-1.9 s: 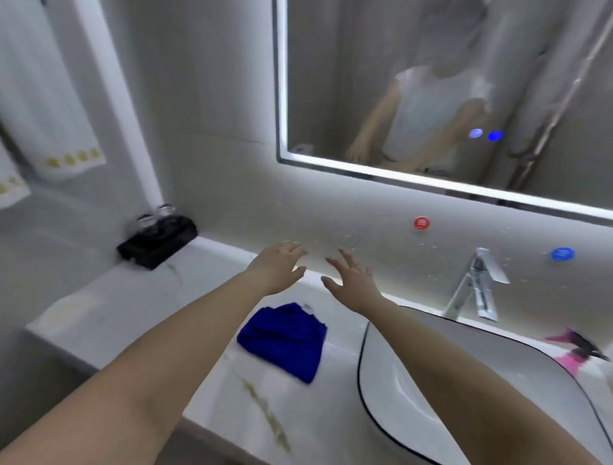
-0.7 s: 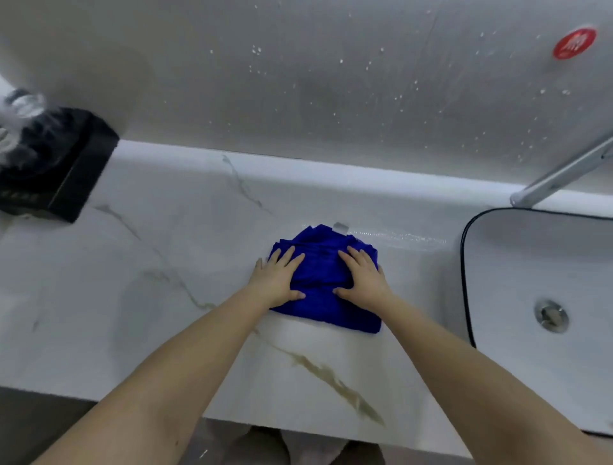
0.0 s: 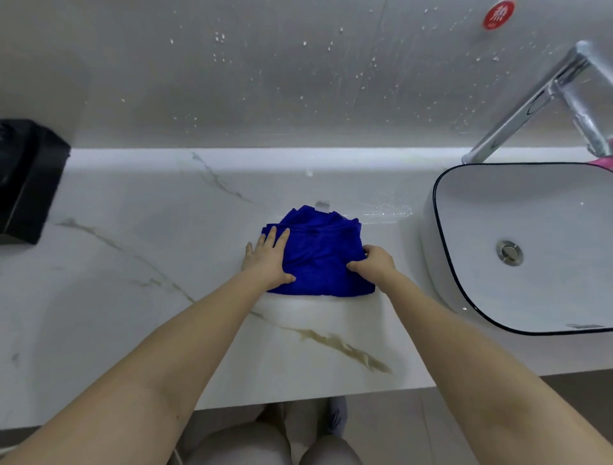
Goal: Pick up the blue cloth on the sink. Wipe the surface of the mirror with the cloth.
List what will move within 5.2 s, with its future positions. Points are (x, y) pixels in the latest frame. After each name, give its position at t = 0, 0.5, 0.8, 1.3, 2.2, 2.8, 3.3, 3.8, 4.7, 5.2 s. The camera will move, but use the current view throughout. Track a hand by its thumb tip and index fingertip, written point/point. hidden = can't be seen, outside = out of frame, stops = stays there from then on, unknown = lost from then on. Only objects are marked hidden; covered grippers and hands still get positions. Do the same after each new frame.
blue cloth: (318, 255) (310, 252) (344, 253) (413, 259) (393, 174) (352, 165) (390, 26) hidden hidden hidden
left hand: (296, 279)/(285, 226) (306, 283)/(289, 210) (366, 252)/(336, 139) outside outside outside unknown
right hand: (350, 264)/(353, 255) (321, 230)/(330, 216) (311, 149)/(325, 141) outside outside (420, 32)/outside outside unknown

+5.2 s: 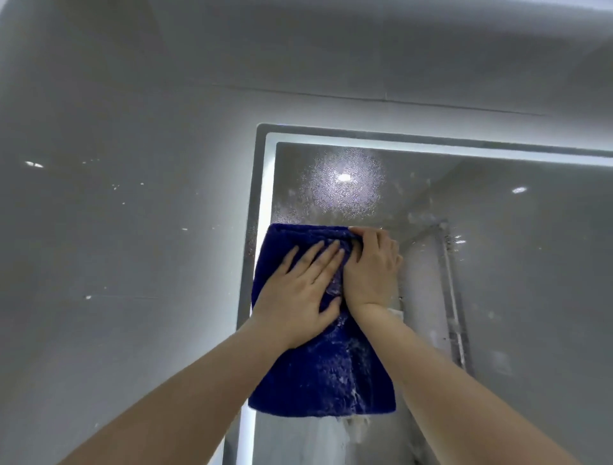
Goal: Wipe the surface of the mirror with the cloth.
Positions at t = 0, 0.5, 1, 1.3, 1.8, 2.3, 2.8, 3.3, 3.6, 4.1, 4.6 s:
blue cloth: (321, 321) (314, 320) (318, 318) (321, 311) (311, 214) (314, 177) (358, 185) (409, 198) (464, 203) (529, 204) (532, 202)
left hand: (335, 297)/(333, 253) (337, 295)/(340, 241) (304, 203)/(340, 227) (261, 251)/(268, 226) (259, 200)/(249, 173) (278, 232)/(261, 187) (285, 235)/(265, 189) (348, 221)/(330, 182) (406, 194)/(396, 159) (492, 202)/(471, 172) (491, 201)/(470, 172)
right hand: (358, 242)/(351, 230) (363, 266)/(370, 229) (281, 294)/(307, 253) (280, 288)/(302, 244) (275, 186)/(281, 153) (283, 149)/(287, 122) (334, 158)/(337, 131) (386, 169)/(386, 142) (444, 175)/(443, 148) (513, 182)/(510, 156) (516, 181)/(512, 155)

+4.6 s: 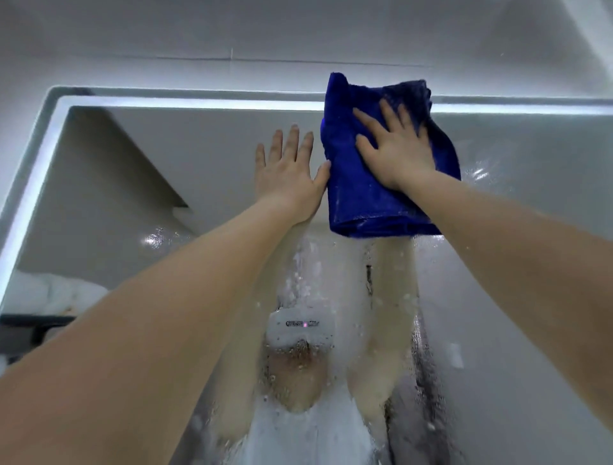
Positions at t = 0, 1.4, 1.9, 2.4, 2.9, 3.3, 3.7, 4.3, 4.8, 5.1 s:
blue cloth: (387, 159) (612, 165) outside outside outside (595, 253) (472, 247) (303, 219) (210, 234) (211, 230)
left hand: (326, 158)/(307, 127) (609, 170)/(593, 134) outside (603, 199)/(564, 160) (562, 241)/(532, 193) (499, 235)/(468, 190) (386, 238)/(364, 193) (199, 224)/(175, 176) (95, 256)/(83, 214) (87, 261)/(82, 216)
right hand: (359, 134)/(358, 106) (596, 139)/(587, 112) outside outside outside (562, 230)/(562, 195) (441, 224)/(442, 188) (267, 198)/(273, 160) (168, 209)/(182, 168) (166, 210)/(182, 170)

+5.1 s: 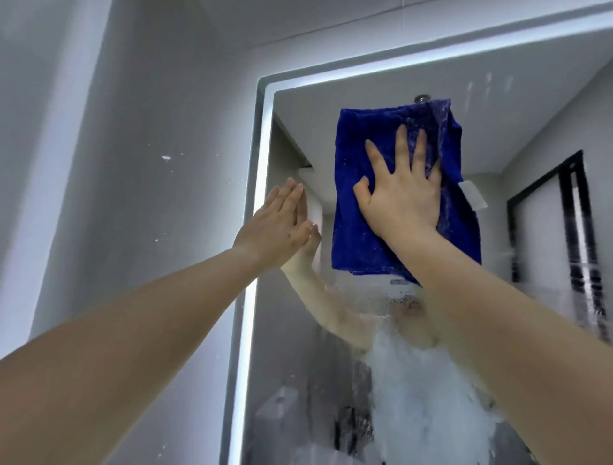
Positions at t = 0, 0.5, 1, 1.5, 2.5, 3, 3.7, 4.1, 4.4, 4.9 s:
blue cloth: (402, 192) (324, 216) (311, 202) (288, 262) (279, 364) (285, 368) (398, 228) (474, 225) (560, 235) outside
left hand: (310, 219)/(300, 183) (272, 229)/(269, 192) (259, 245)/(241, 208) (256, 352)/(247, 304) (227, 384)/(206, 339) (232, 355)/(225, 306) (308, 293)/(294, 238) (345, 291)/(327, 233) (438, 266)/(414, 209) outside/(589, 189)
right hand: (365, 175)/(375, 136) (290, 200)/(299, 162) (284, 193)/(284, 159) (263, 261)/(259, 226) (252, 367)/(246, 329) (253, 371)/(246, 332) (373, 220)/(368, 181) (449, 216)/(440, 174) (525, 223)/(515, 177) outside

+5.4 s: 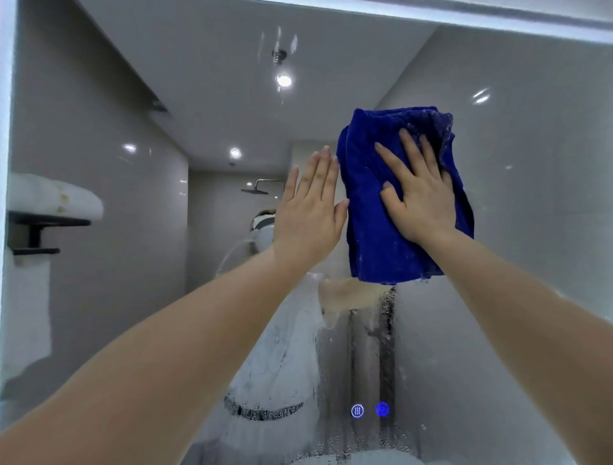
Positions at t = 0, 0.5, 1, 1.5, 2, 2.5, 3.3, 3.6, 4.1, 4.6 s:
blue cloth: (404, 196) (489, 213) (605, 204) outside outside outside (440, 307) (359, 304) (188, 307) (62, 315)
left hand: (345, 196)/(330, 155) (372, 195)/(352, 147) (547, 202)/(524, 163) (549, 205)/(533, 163) (547, 288)/(533, 248) (517, 281)/(498, 238) (365, 307)/(341, 264) (285, 306)/(267, 258) (88, 309)/(67, 257) outside
right hand: (386, 181)/(384, 141) (469, 200)/(463, 161) (596, 191)/(588, 155) outside/(612, 166) (611, 283)/(606, 246) (601, 311)/(604, 276) (408, 301)/(411, 260) (324, 299)/(329, 255) (144, 303)/(154, 254) (9, 320)/(7, 268)

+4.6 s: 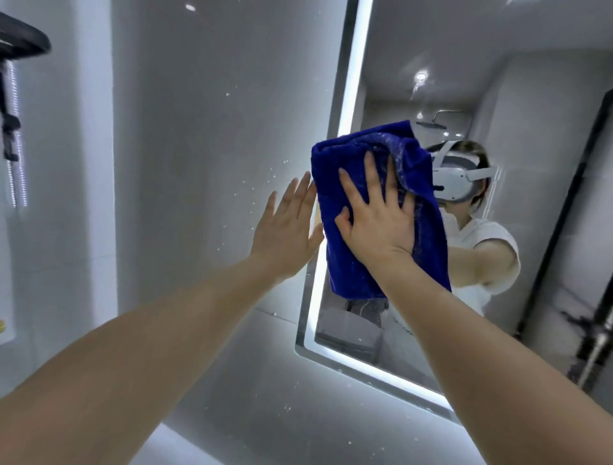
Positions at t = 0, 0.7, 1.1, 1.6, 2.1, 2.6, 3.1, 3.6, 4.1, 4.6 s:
blue cloth: (379, 211) (369, 251) (365, 307) (360, 338) (376, 341) (446, 321) (537, 338) outside outside outside
left hand: (323, 218)/(313, 179) (291, 244)/(285, 202) (295, 293)/(288, 255) (295, 352)/(284, 311) (308, 348)/(296, 303) (369, 326)/(351, 278) (432, 345)/(412, 289) (564, 383)/(553, 321) outside outside
right hand: (345, 206)/(349, 165) (330, 253)/(317, 219) (328, 309)/(313, 281) (323, 342)/(305, 315) (337, 342)/(322, 316) (405, 324)/(381, 296) (502, 338)/(470, 301) outside outside outside

